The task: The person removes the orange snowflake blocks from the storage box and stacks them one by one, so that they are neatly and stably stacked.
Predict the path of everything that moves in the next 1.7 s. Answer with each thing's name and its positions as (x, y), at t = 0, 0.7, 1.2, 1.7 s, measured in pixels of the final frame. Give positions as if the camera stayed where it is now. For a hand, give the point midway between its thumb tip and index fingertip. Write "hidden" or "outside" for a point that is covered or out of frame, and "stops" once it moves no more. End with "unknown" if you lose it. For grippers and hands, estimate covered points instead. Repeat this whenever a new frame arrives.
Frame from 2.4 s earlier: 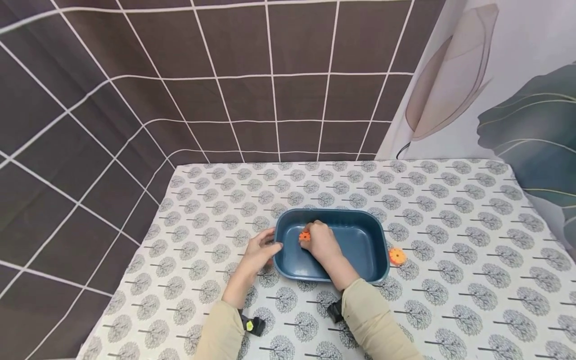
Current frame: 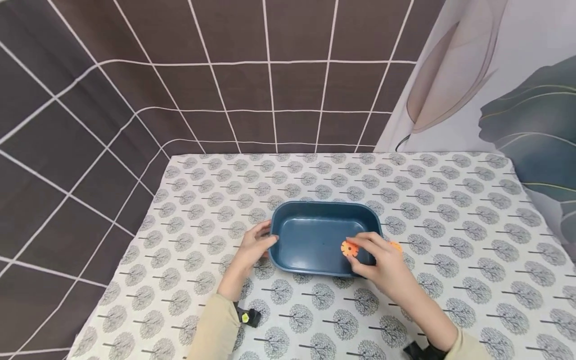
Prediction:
orange snowflake block: (349, 248) (392, 253) (395, 251) (394, 249)
right hand: (353, 252) (397, 256) (403, 256) (401, 252)

